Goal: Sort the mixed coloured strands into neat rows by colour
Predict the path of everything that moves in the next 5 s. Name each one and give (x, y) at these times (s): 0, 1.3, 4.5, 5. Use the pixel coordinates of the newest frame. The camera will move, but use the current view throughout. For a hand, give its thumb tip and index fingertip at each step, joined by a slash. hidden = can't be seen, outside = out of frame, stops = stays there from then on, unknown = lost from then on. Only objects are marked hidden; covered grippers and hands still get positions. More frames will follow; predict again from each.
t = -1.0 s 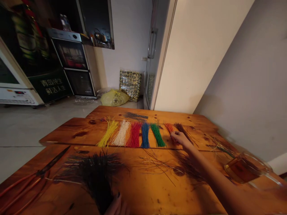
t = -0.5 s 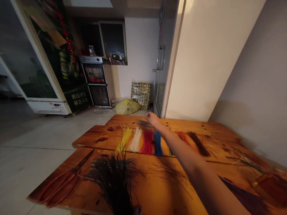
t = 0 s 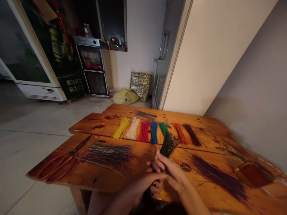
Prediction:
bundle of black strands: (162, 160) (186, 158) hidden (204, 136)
left hand: (169, 176)/(160, 182) (153, 154)/(157, 149) unknown
right hand: (158, 152)/(160, 164) (186, 148)/(185, 160) unknown

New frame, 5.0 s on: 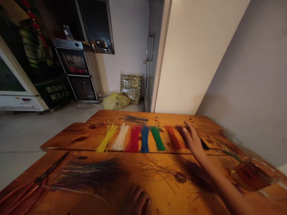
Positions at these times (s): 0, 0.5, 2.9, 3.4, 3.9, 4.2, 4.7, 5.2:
bundle of mixed-colour strands: (87, 174) (87, 174) (93, 179) (94, 178) (94, 178) (94, 178) (95, 177) (97, 174)
few loose thin strands: (159, 171) (159, 171) (159, 171) (159, 171) (159, 171) (159, 171) (159, 171) (152, 188)
left hand: (146, 199)/(149, 203) (100, 214)/(115, 192) (83, 183)/(99, 167) (83, 184)/(99, 167) unknown
right hand: (185, 131)/(185, 123) (154, 201)/(152, 184) (142, 167)/(146, 154) (148, 171)/(150, 160) (166, 170)/(169, 174) (178, 155)/(183, 162) (144, 146)/(149, 146) (149, 194)/(148, 188)

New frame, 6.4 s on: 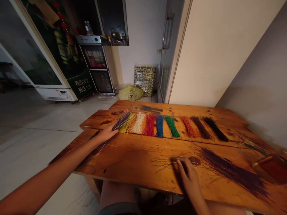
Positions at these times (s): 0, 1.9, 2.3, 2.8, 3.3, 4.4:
bundle of mixed-colour strands: (113, 128) (148, 132) (161, 133) (178, 136) (192, 143) (228, 149)
left hand: (118, 130)/(120, 124) (151, 135)/(153, 131) (159, 141)/(156, 132) (167, 146)/(166, 135) (146, 142)/(150, 136) (158, 176)/(162, 164)
right hand: (179, 162)/(176, 162) (147, 141)/(152, 128) (154, 134)/(156, 127) (175, 129)/(170, 133) (207, 132)/(194, 136) (243, 143)/(224, 144)

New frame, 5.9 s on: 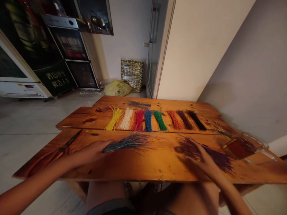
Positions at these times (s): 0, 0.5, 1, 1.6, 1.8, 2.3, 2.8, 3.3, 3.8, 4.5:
bundle of mixed-colour strands: (117, 145) (112, 146) (106, 147) stops
bundle of purple strands: (212, 156) (211, 154) (221, 155) (208, 159) (204, 162) (235, 154) (209, 164) (242, 168) (222, 162) (202, 156)
right hand: (187, 157)/(188, 141) (210, 157)/(206, 150) (218, 157)/(217, 156) (207, 163)/(201, 154) (207, 167)/(199, 158) (223, 154)/(226, 156) (196, 160)/(200, 167) (225, 160)/(224, 161) unknown

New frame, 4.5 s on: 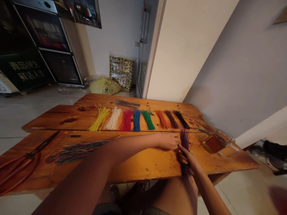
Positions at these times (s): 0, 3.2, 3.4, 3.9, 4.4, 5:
bundle of purple strands: (185, 152) (205, 175) (210, 181) (206, 146) (161, 126) (161, 128)
left hand: (174, 147)/(172, 148) (169, 175)/(173, 179) (170, 142)/(170, 142) (161, 130)/(168, 132) (141, 128)/(148, 125) (137, 126)/(144, 124)
right hand: (180, 145)/(181, 153) (202, 168)/(201, 165) (206, 173)/(207, 173) (200, 142)/(199, 142) (156, 123)/(155, 124) (151, 125)/(149, 127)

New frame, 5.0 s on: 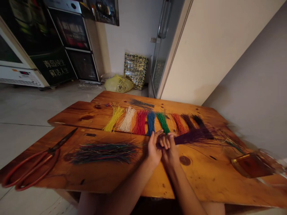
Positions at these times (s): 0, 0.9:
right hand: (172, 135)/(169, 136) (178, 134)/(174, 138)

